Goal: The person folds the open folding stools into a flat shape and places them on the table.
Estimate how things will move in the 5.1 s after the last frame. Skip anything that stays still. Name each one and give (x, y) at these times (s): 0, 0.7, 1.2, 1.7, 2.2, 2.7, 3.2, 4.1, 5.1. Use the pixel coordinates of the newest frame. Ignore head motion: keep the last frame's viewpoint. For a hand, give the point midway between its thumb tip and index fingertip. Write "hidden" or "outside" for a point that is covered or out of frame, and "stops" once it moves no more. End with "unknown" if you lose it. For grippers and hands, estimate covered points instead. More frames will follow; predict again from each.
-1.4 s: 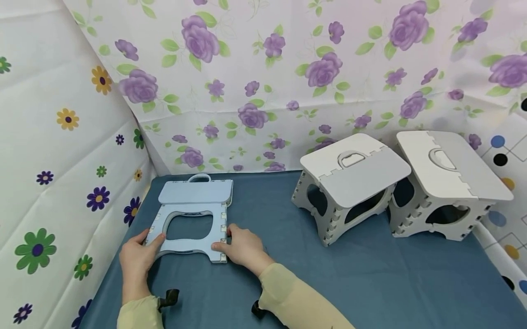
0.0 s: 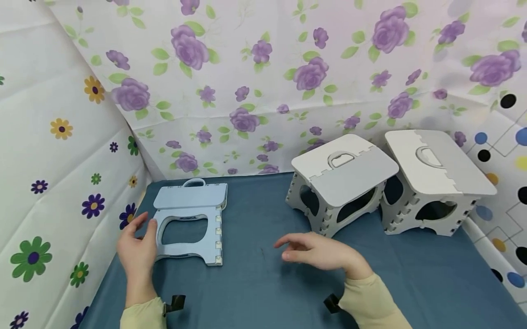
grey and white folding stool: (339, 186) (339, 186) (339, 186) (339, 186) (340, 186) (341, 186) (341, 187) (335, 190) (325, 192)
left hand: (150, 214) (210, 197) (239, 201) (244, 202) (251, 206) (261, 212) (266, 216) (273, 220) (271, 221)
right hand: (275, 248) (355, 223) (381, 185) (378, 182) (376, 182) (375, 182) (374, 182) (364, 197) (346, 215)

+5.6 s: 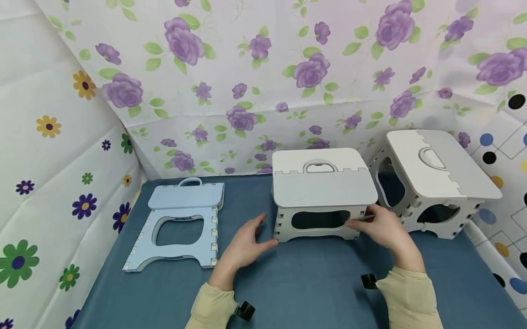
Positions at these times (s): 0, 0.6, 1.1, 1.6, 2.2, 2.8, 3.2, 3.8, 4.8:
grey and white folding stool: (323, 194) (322, 194) (318, 195) (318, 194) (311, 196) stops
right hand: (345, 216) (343, 220) (338, 219) (334, 222) (327, 225) stops

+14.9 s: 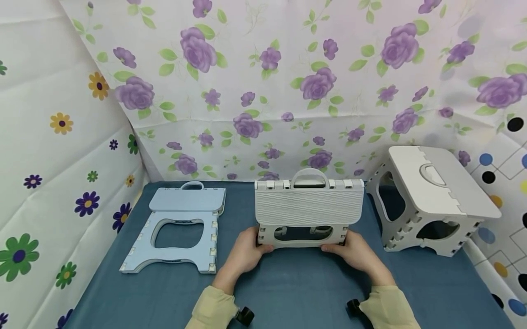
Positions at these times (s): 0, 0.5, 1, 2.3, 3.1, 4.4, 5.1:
grey and white folding stool: (306, 213) (307, 216) (307, 216) (308, 216) (308, 215) (282, 209) (279, 219)
left hand: (269, 236) (269, 236) (265, 237) (267, 235) (267, 233) (247, 232) (245, 232)
right hand: (319, 236) (319, 237) (321, 236) (322, 236) (322, 238) (309, 244) (308, 249)

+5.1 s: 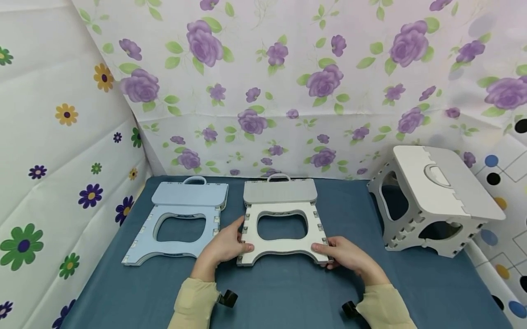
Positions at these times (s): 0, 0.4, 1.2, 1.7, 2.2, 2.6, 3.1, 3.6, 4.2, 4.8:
grey and white folding stool: (282, 217) (280, 218) (271, 218) (269, 218) stops
left hand: (247, 228) (248, 226) (239, 227) (239, 225) (237, 219) (239, 219) (238, 219) (237, 218) (239, 211) (241, 209)
right hand: (309, 247) (308, 248) (301, 240) (299, 241) (299, 242) (299, 243) (298, 243) (300, 242) (400, 223) (421, 219)

